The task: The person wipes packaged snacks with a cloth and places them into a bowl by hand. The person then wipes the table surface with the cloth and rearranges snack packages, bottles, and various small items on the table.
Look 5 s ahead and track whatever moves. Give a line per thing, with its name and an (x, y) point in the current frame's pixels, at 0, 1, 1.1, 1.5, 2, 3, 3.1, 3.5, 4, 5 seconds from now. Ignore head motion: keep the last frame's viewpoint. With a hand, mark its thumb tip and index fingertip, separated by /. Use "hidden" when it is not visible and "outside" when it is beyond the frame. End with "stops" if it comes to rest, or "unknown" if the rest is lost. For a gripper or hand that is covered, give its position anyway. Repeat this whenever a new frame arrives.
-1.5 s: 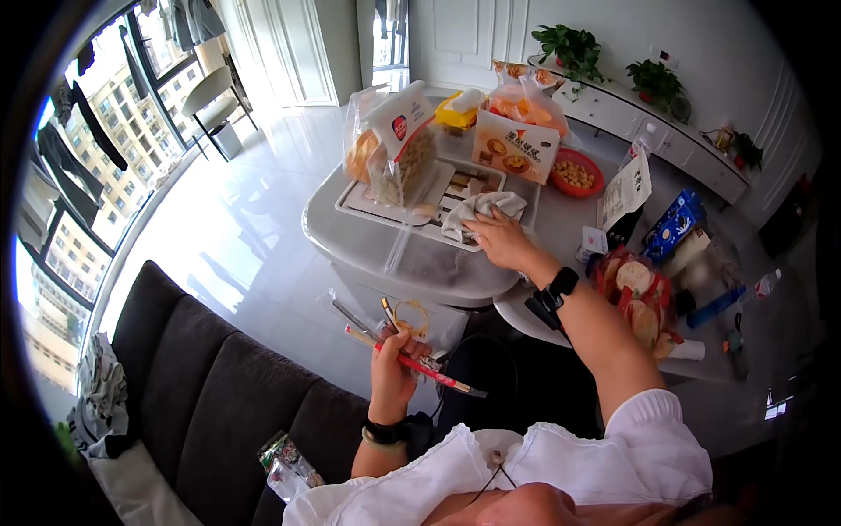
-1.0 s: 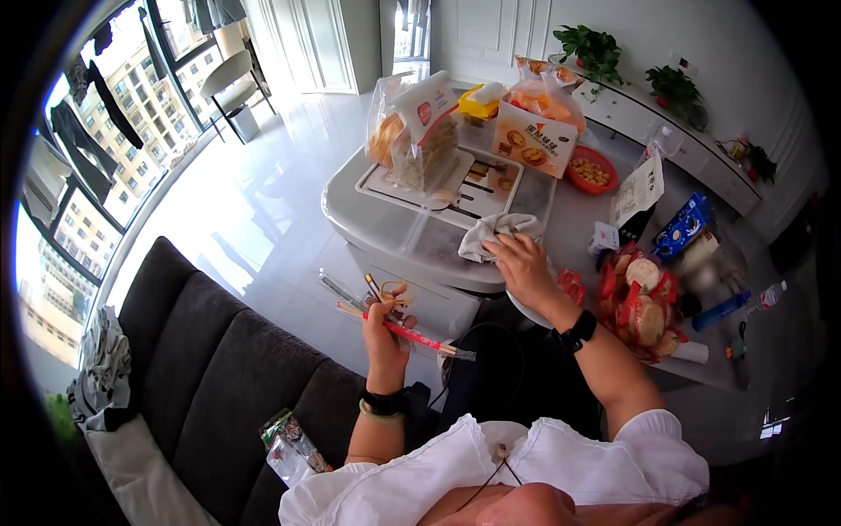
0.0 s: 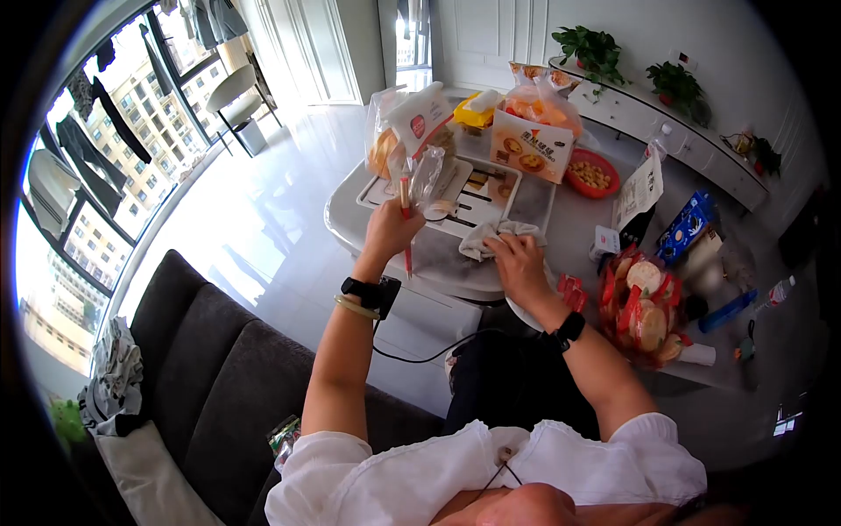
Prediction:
white cleaning cloth: (497, 237) (498, 182) (497, 188) (452, 226) (468, 255) (521, 341) (524, 360) (555, 390) (570, 393) (567, 393)
bunch of red and gray brushes: (406, 210) (416, 194) (391, 199) (364, 255) (370, 272) (437, 298) (432, 298) (477, 298) hidden hidden
small clear-wrapped pastry: (439, 208) (396, 217) (392, 218) (372, 223) (386, 240) (464, 264) (460, 264) (507, 268) hidden hidden
left hand: (420, 220)/(412, 218) (424, 201)/(418, 198) (409, 195)/(406, 196) (370, 229)/(374, 216) (382, 248)/(389, 239) (455, 273)/(460, 261) (449, 275)/(455, 265) (506, 280)/(507, 270) (578, 274)/(564, 265) (571, 307)/(581, 286)
right hand: (499, 258)/(488, 241) (483, 190)/(481, 171) (484, 198)/(477, 178) (461, 248)/(441, 235) (475, 293)/(456, 274) (530, 337)/(527, 311) (534, 357)/(530, 332) (567, 380)/(561, 363) (583, 389)/(577, 373) (579, 391)/(573, 375)

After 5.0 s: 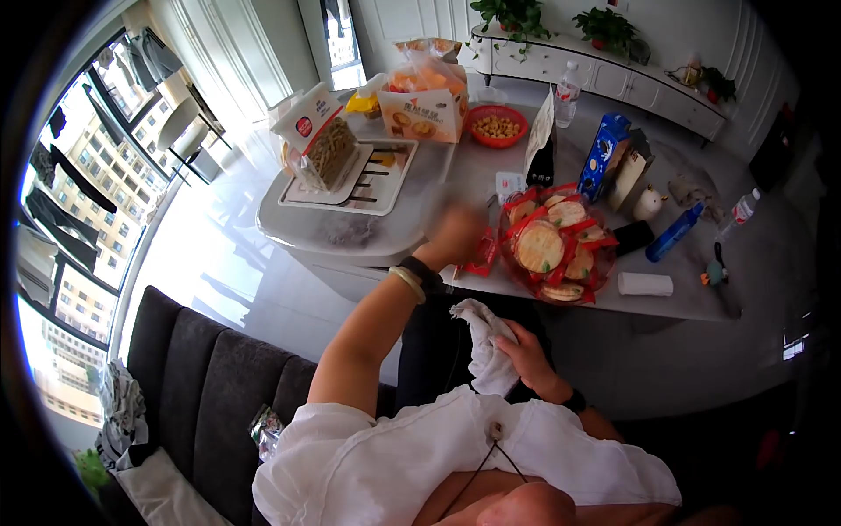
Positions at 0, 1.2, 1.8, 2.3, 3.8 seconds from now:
white cleaning cloth: (486, 342) (457, 326) (440, 323) (434, 324) (418, 314)
white and clear snack bag with red logo: (319, 138) (316, 131) (313, 131) (269, 117) (319, 139)
left hand: (476, 256)/(483, 233) (331, 166)/(290, 164) (319, 170)/(294, 171) (282, 156)/(262, 162) (292, 157)/(280, 156)
right hand: (497, 338)/(491, 323) (473, 331)/(466, 315) (454, 328)/(448, 311) (447, 328)/(440, 312) (427, 318)/(426, 302)

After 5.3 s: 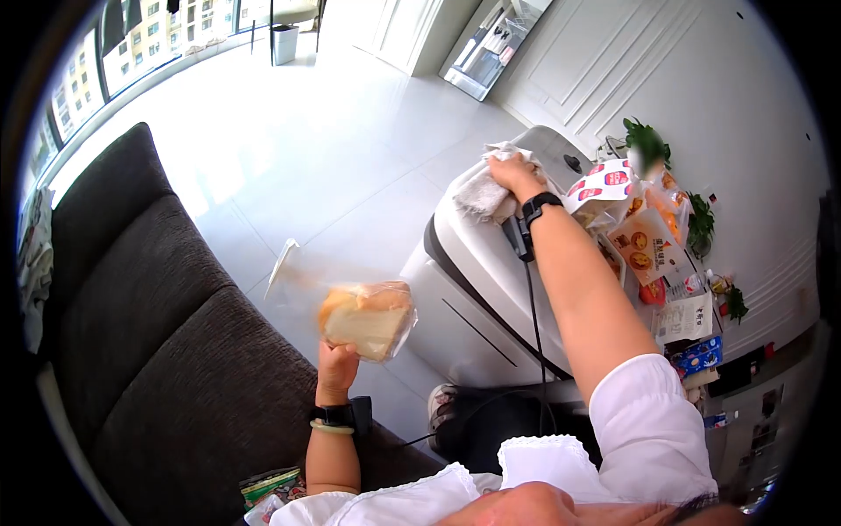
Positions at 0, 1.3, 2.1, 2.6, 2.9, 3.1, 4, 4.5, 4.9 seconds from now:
white cleaning cloth: (489, 188) (588, 444) (627, 466) (634, 477) (632, 477) (630, 476) (628, 451) (627, 456) (630, 464)
bunch of red and gray brushes: (628, 370) (628, 370) (628, 370) (627, 343) (629, 334) (632, 324) (655, 272) (694, 303) (694, 303)
clear bag of sliced bread: (361, 316) (581, 169) (590, 193) stops
left hand: (353, 344)/(348, 309) (564, 188)/(548, 172) (646, 396)/(651, 364) (618, 345)/(622, 326) (618, 336)/(620, 324) (617, 332)/(619, 320) (630, 271)/(644, 266) (668, 342)/(672, 334) (634, 370)/(636, 359)
right hand: (490, 158)/(516, 154) (597, 455)/(601, 436) (625, 480)/(635, 466) (633, 488)/(643, 474) (632, 487)/(641, 474) (629, 486)/(640, 473) (630, 461)/(634, 447) (628, 465)/(633, 452) (630, 476)/(636, 462)

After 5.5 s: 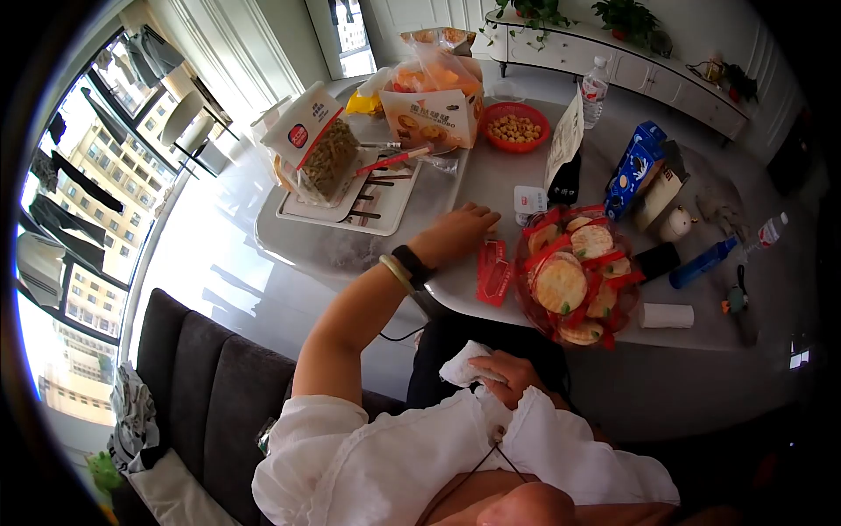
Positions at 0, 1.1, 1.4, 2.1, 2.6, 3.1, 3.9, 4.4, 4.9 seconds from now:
bunch of red and gray brushes: (393, 159) (393, 159) (393, 159) (393, 159) (393, 159) (393, 159) (409, 152) (413, 147) (426, 152)
small red snack packet: (494, 274) (495, 276) (492, 267) (410, 143) (428, 184) (444, 181) (447, 160) stops
left hand: (488, 240)/(497, 223) (495, 287)/(499, 246) (490, 272)/(489, 238) (393, 146)/(394, 145) (413, 184)/(410, 172) (434, 193)/(441, 183) (402, 162)/(409, 147) (386, 151)/(392, 145) (399, 153)/(404, 143)
right hand: (488, 381)/(474, 361) (489, 380)/(476, 360) (490, 380)/(478, 361) (488, 371)/(476, 353) (485, 373)/(472, 355) (491, 369)/(477, 351) (493, 366)/(481, 348) stops

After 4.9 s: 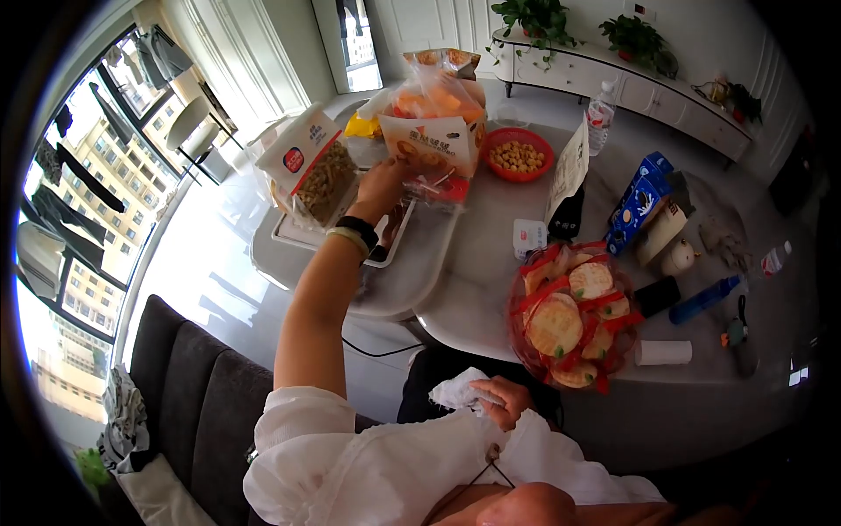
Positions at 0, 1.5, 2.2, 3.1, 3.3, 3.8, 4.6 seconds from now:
white cleaning cloth: (460, 391) (525, 414) (402, 318) (414, 316) (408, 322) (420, 327) (417, 339)
bunch of red and gray brushes: (424, 180) (394, 214) hidden hidden hidden hidden hidden
red bowl of packaged rice crackers: (573, 317) (517, 294) (365, 224) (376, 226) (372, 231) (377, 232) (373, 242)
left hand: (397, 180)/(402, 170) (455, 341)/(460, 294) (323, 261)/(330, 251) (347, 326)/(327, 302) (318, 411)/(287, 393) (280, 419)/(267, 408) (396, 390)/(393, 388)
right hand: (488, 402)/(474, 385) (560, 362)/(543, 345) (403, 259)/(395, 263) (418, 256)/(410, 264) (408, 262)/(401, 268) (416, 267)/(407, 271) (412, 276)/(407, 281)

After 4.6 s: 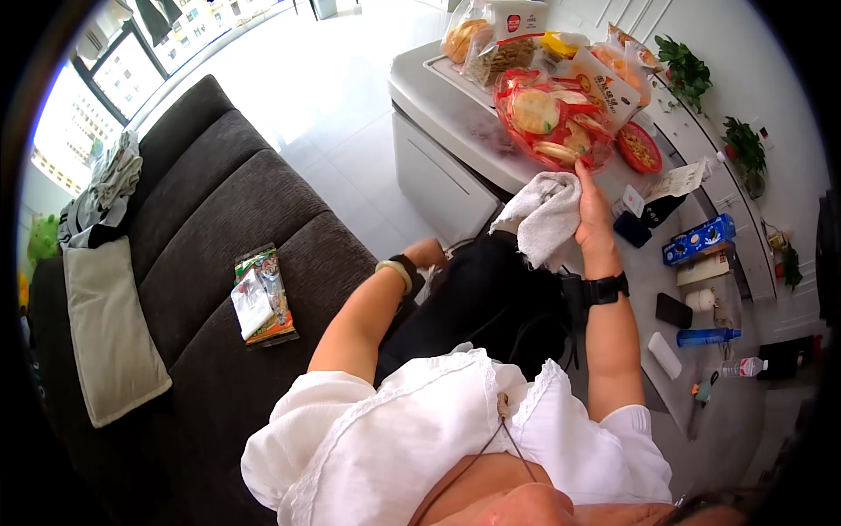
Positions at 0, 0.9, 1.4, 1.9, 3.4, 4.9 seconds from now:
white cleaning cloth: (543, 213) (544, 216) (544, 212) (544, 217) (547, 198) (623, 320)
bunch of green and white snack packets: (261, 297) (261, 297) (267, 296) (278, 243) (509, 41) (536, 41)
left hand: (446, 263)/(439, 261) (262, 318)/(257, 322) (266, 309)/(257, 314) (283, 263)/(277, 251) (507, 99)/(486, 83) (642, 222)/(638, 185)
right hand: (580, 162)/(564, 164) (577, 168)/(561, 169) (577, 166)/(562, 166) (580, 172)/(569, 175) (583, 158)/(570, 161) (643, 307)/(650, 304)

